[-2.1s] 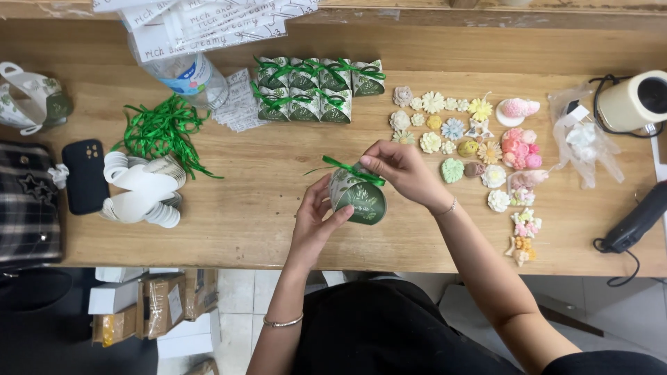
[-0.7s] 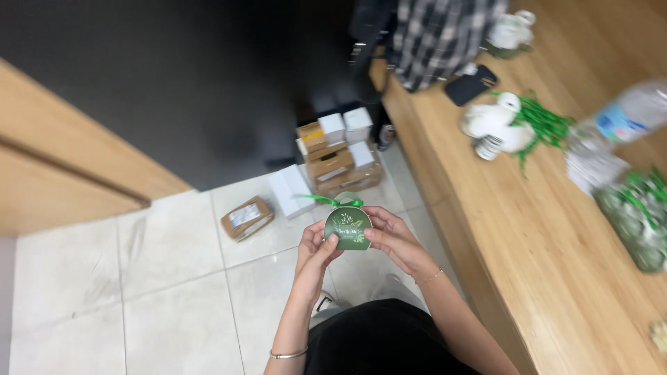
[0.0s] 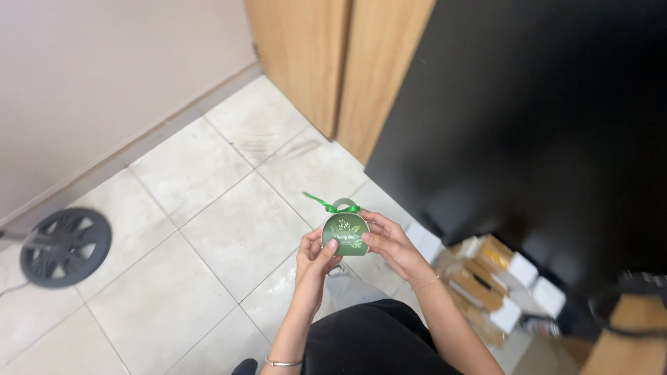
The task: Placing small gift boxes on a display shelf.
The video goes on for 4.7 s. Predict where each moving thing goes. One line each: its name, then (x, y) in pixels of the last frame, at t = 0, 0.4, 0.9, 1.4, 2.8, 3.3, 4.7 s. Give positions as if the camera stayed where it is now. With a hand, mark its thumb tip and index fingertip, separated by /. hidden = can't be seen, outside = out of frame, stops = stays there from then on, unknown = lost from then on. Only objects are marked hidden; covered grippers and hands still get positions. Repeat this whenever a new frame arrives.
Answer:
green leaf-print gift box with ribbon: (345, 231) (279, 178) (174, 192) outside outside outside hidden
left hand: (332, 239)/(326, 230) (273, 194)/(262, 188) (167, 213)/(171, 211) outside outside outside unknown
right hand: (364, 234)/(355, 215) (292, 166)/(279, 160) (174, 173)/(172, 181) outside outside outside unknown

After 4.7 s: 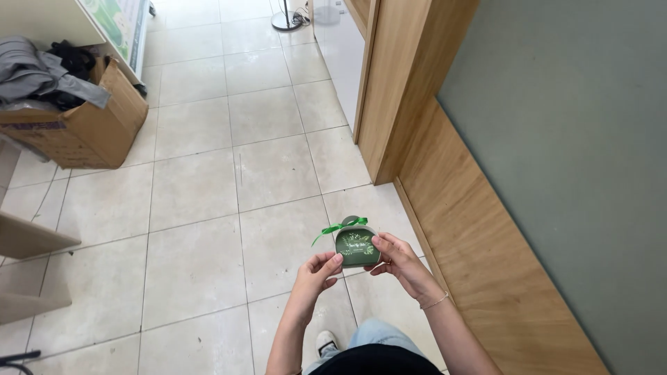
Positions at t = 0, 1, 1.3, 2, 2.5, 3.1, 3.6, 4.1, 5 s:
green leaf-print gift box with ribbon: (356, 246) (324, 72) (310, 42) outside outside outside outside stops
left hand: (338, 258)/(338, 258) (309, 67)/(311, 68) (293, 32)/(295, 33) outside outside outside outside outside outside
right hand: (378, 239)/(368, 246) (328, 52)/(327, 41) (311, 22)/(314, 14) outside outside outside outside outside outside

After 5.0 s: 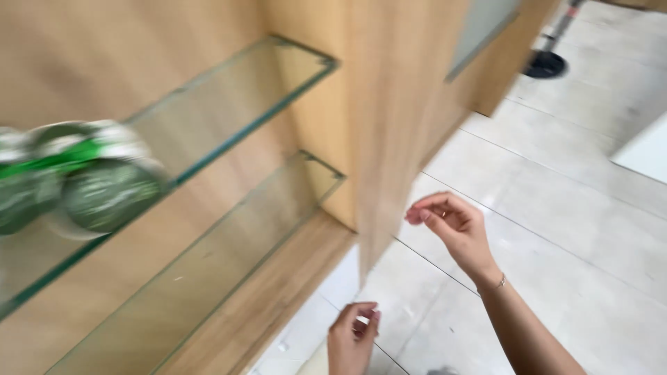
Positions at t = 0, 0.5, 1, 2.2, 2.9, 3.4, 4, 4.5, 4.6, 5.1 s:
left hand: (377, 313)/(373, 308) (602, 304)/(596, 296) (636, 261)/(631, 257) outside outside outside outside outside outside outside
right hand: (424, 214)/(417, 205) (611, 297)/(601, 294) outside outside outside outside outside outside outside outside

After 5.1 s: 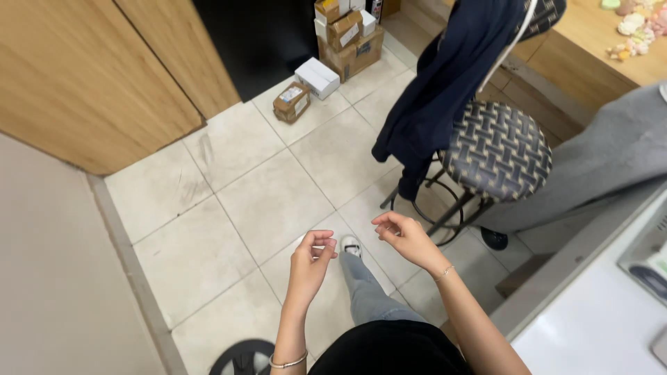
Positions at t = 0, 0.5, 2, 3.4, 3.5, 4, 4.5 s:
left hand: (332, 243)/(332, 235) (334, 98)/(334, 93) outside outside outside outside outside
right hand: (378, 230)/(374, 224) (372, 93)/(370, 91) outside outside outside outside outside

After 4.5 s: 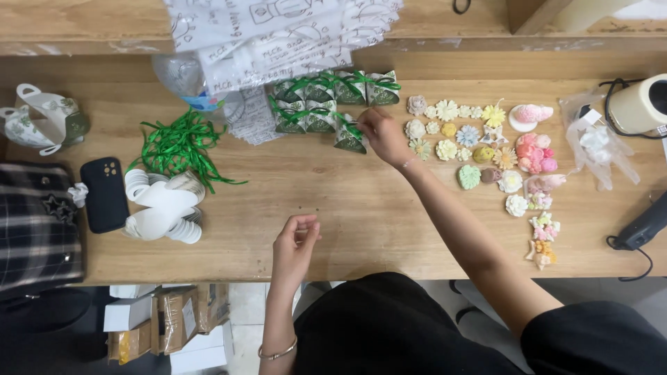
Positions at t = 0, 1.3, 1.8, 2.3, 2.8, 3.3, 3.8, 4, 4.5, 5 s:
green leaf-print gift box with ribbon: (350, 134) (346, 212) (331, 203) (302, 235) (247, 374) outside outside outside outside outside
left hand: (317, 225)/(315, 218) (349, 232)/(325, 192) (332, 219)/(305, 198) (304, 263)/(269, 237) outside outside outside outside outside outside
right hand: (358, 126)/(361, 124) (356, 196)/(350, 181) (358, 163)/(339, 154) (323, 247)/(299, 198) outside outside outside outside outside outside

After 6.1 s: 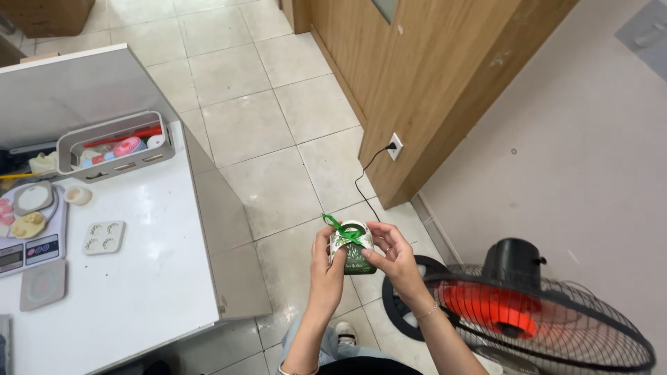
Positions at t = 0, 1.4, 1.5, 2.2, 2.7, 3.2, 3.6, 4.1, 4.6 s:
green leaf-print gift box with ribbon: (354, 250) outside outside outside outside outside outside outside outside
left hand: (341, 248)/(336, 228) outside outside outside outside outside outside outside outside
right hand: (364, 253)/(366, 225) outside outside outside outside outside outside outside outside

